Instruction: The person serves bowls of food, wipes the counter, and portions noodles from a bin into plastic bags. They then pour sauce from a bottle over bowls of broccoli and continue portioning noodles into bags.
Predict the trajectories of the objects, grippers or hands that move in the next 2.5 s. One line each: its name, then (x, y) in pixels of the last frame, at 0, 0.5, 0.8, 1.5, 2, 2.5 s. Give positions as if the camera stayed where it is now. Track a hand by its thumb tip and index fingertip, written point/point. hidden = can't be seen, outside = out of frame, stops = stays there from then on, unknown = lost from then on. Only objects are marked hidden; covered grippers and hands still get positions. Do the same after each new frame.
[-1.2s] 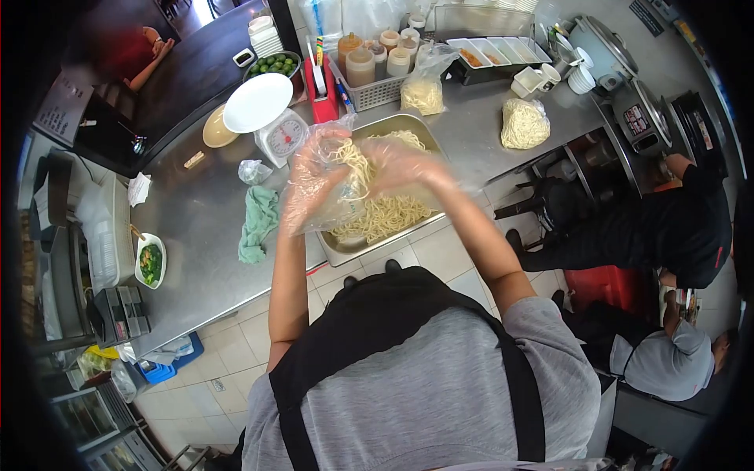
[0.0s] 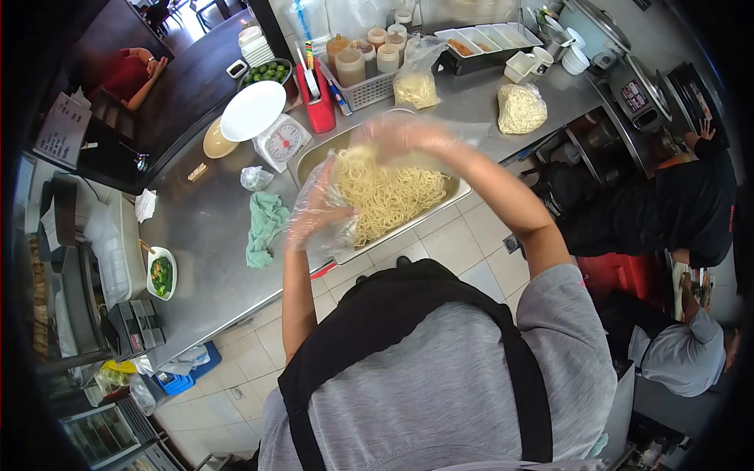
clear plastic bag: (324, 212) (322, 185) (325, 185) (327, 195) (329, 194) (330, 182)
bunch of loose yellow noodles: (368, 179) (374, 182) (380, 185) (376, 159) (378, 154) (378, 172)
left hand: (356, 214)/(336, 156) (345, 180)/(343, 150) (346, 180)/(347, 154) (356, 192)/(343, 143) (350, 175)/(347, 161) (355, 176)/(348, 147)
right hand: (378, 157)/(356, 139) (390, 171)/(384, 162) (387, 218)/(391, 207) (381, 134)/(379, 116) (398, 118)/(387, 102) (389, 204)/(383, 187)

